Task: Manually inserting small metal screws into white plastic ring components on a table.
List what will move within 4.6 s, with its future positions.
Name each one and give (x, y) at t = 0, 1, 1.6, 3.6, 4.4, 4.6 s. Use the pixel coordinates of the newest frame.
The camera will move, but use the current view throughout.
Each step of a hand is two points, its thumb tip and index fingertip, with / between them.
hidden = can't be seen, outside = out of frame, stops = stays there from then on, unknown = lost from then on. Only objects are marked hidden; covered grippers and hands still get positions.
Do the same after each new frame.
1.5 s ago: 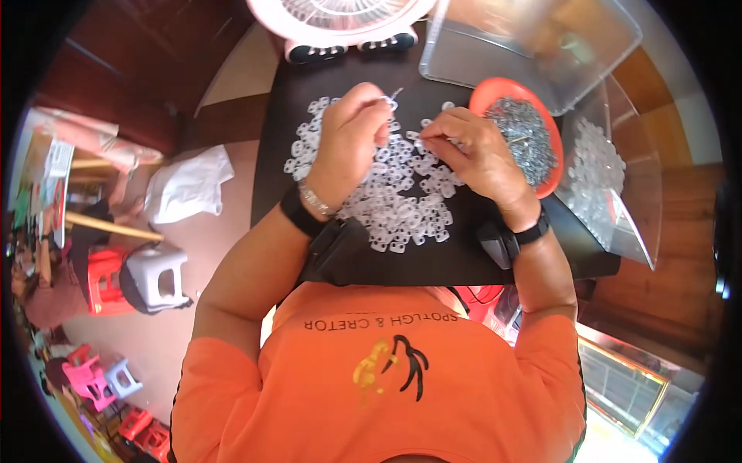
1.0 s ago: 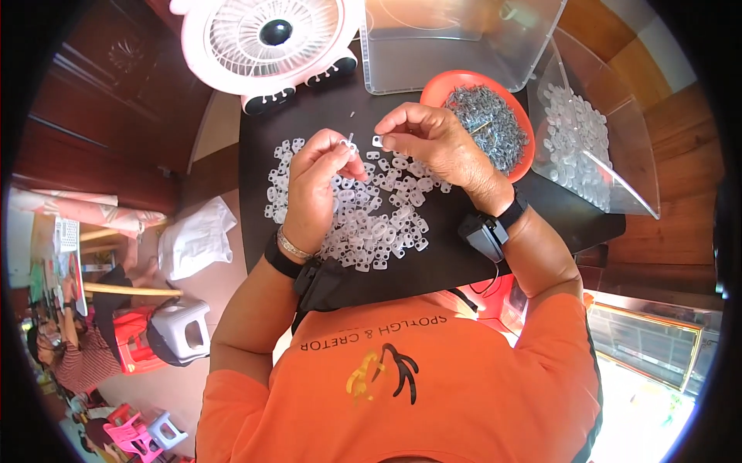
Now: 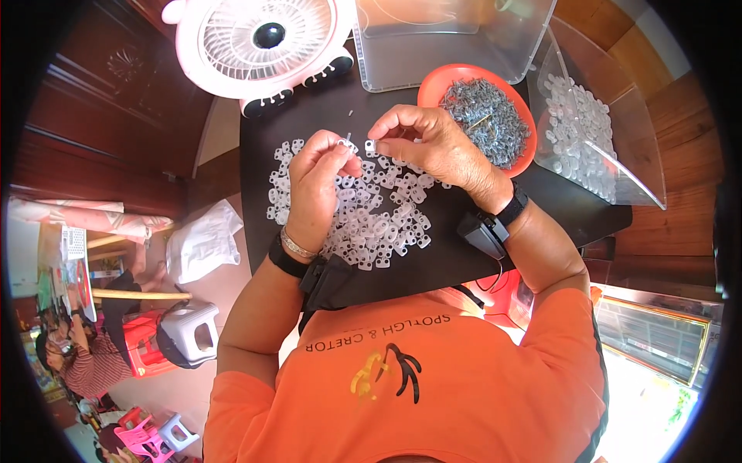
white plastic ring piece: (348, 146) (306, 126) (351, 147) (357, 150) stops
small metal screw: (348, 137) (305, 117) (353, 139) hidden hidden hidden
left hand: (343, 146)/(350, 156) (300, 128)/(312, 134) (339, 147)/(351, 157) (355, 158)/(356, 170) stops
right hand: (381, 148)/(375, 140) (370, 197)/(349, 187) (373, 142)/(366, 138) (377, 140)/(369, 133) stops

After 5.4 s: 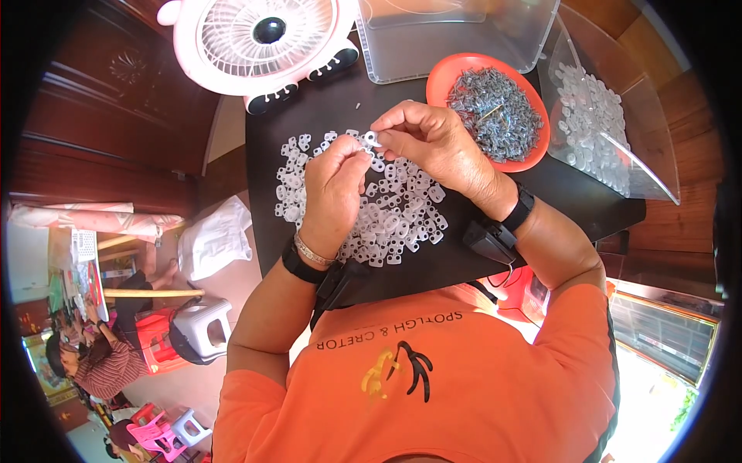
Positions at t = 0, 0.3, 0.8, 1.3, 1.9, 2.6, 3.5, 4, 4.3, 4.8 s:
white plastic ring piece: (371, 139) (366, 144) (369, 146) (374, 151) (377, 158) (374, 151) hidden hidden hidden hidden
left hand: (362, 153)/(364, 168) (363, 156)/(366, 166) (363, 148)/(375, 153) (359, 144)/(377, 153) (361, 154)/(373, 172) (359, 148)/(372, 164) (340, 133)/(356, 150) (326, 128)/(345, 144) (351, 132)/(364, 148) (365, 144)/(373, 156)
right hand: (383, 138)/(376, 134) (377, 151)/(373, 142) (375, 163)/(374, 143) (376, 169)/(370, 142) (375, 175)/(365, 150) (382, 159)/(374, 135) (400, 141)/(391, 135) (406, 145)/(404, 142) (391, 127)/(392, 123) (382, 140)/(382, 139)

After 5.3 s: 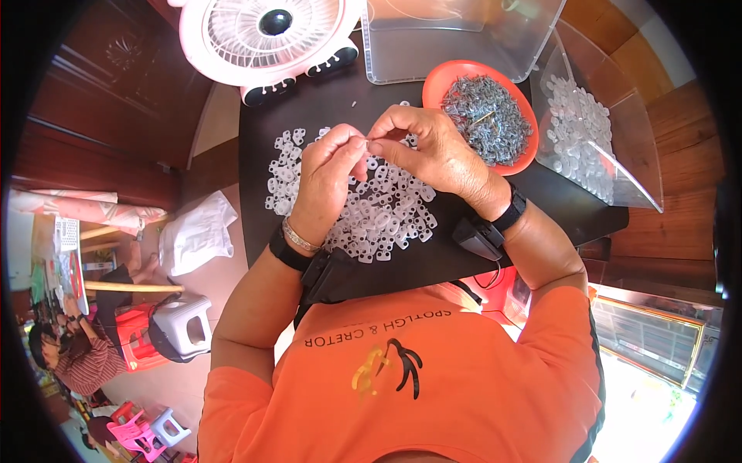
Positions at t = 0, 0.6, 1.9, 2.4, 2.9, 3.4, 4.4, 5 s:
white plastic ring piece: (368, 142) (362, 140) (357, 137) (357, 134) (360, 137) (370, 145) (373, 153) (336, 126)
small metal screw: hidden hidden hidden hidden hidden (373, 137) (371, 145) (337, 116)
left hand: (361, 142)/(369, 153) (354, 142)/(368, 156) (351, 139)/(361, 155) (351, 138)/(360, 153) (356, 137)/(366, 150) (367, 146)/(370, 160) (369, 153)/(373, 167) (332, 125)/(343, 140)
right hand: (376, 146)/(378, 141) (375, 149)/(368, 136) (448, 99)/(455, 99) (458, 89)/(458, 91) (395, 115)/(390, 114) (378, 125)/(377, 136) (372, 140)/(377, 147) (390, 131)/(388, 125)

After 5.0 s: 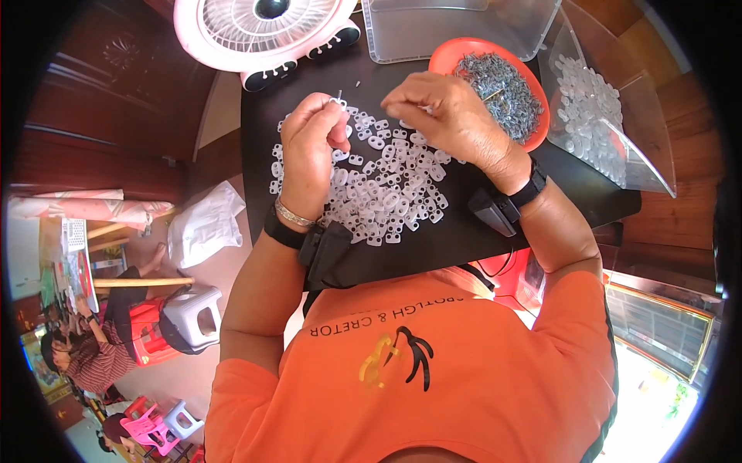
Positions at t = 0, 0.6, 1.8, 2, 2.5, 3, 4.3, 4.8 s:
white plastic ring piece: (339, 104) (343, 105) (352, 110) (351, 109) (352, 110) (361, 114) (363, 117) (365, 119)
small metal screw: (340, 94) (344, 95) (353, 99) (352, 100) (353, 100) (363, 104) hidden hidden
white plastic ring piece: hidden hidden hidden (378, 124) (380, 122) (373, 116) (380, 104) (377, 116)
left hand: (335, 103)/(346, 119) (339, 105)/(351, 117) (347, 108)/(357, 122) (346, 109)/(356, 123) (348, 110)/(356, 124) (353, 115)/(368, 131) (360, 122)/(366, 137) (360, 123)/(369, 139)
right hand: (396, 108)/(394, 101) (400, 154)/(403, 145) (387, 148)/(382, 140) (384, 121)/(380, 118) (386, 113)/(376, 113) (385, 112)/(376, 106) (391, 96)/(384, 98) (388, 108)/(375, 105)

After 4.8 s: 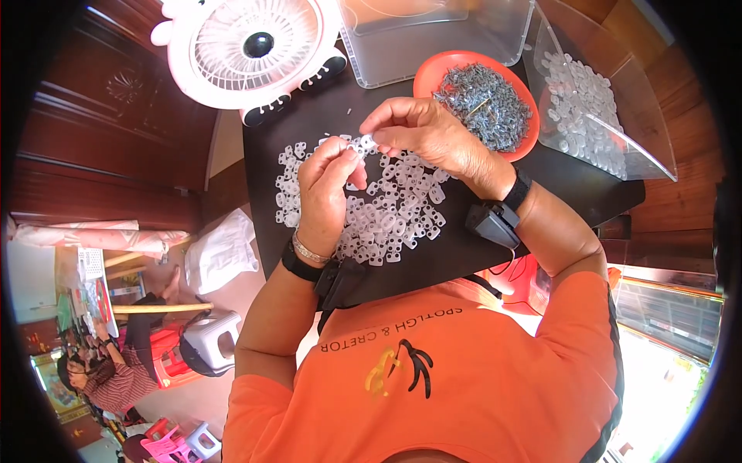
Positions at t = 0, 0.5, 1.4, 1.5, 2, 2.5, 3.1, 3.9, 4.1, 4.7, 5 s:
right hand: (376, 135)/(365, 132) (372, 134)/(359, 131) (376, 141)/(362, 136) (375, 143)/(362, 138) (375, 146)/(358, 138) (372, 149)/(353, 141) (366, 145)/(351, 136) (365, 147)/(352, 138) (365, 150)/(352, 142) (368, 162)/(356, 144) (368, 166)/(354, 149)

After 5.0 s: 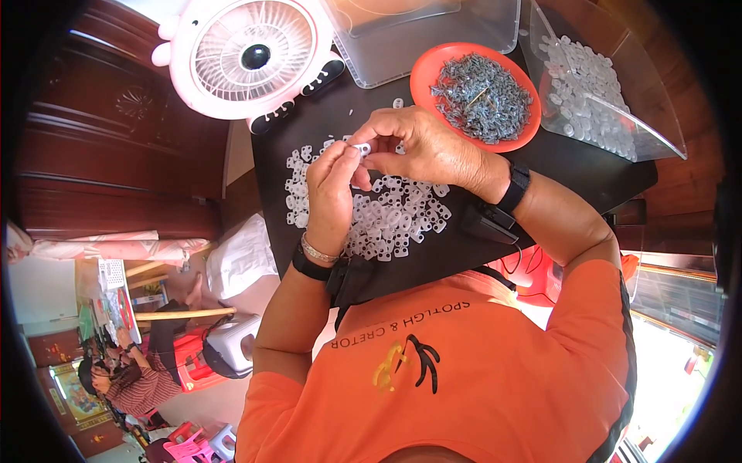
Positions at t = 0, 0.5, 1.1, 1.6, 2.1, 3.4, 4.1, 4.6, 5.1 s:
white plastic ring piece: (361, 150) (362, 153) (363, 159) (359, 154) outside hidden hidden hidden hidden
white plastic ring piece: (362, 148) (363, 149) (364, 157) (359, 151) outside hidden hidden hidden hidden
white plastic ring piece: hidden hidden hidden hidden hidden hidden (369, 135) (359, 147) (362, 147)
left hand: (351, 150)/(369, 155) (347, 149)/(366, 155) (347, 157)/(365, 170) (344, 150)/(360, 160) (345, 156)/(358, 167) unknown
right hand: (370, 165)/(355, 149) (365, 171)/(354, 146) (364, 174)/(355, 160) (365, 174)/(347, 146) (483, 13)/outside (402, 149)/(394, 145) (377, 140)/(372, 132) (371, 156)/(365, 144) (389, 125)/(385, 117)

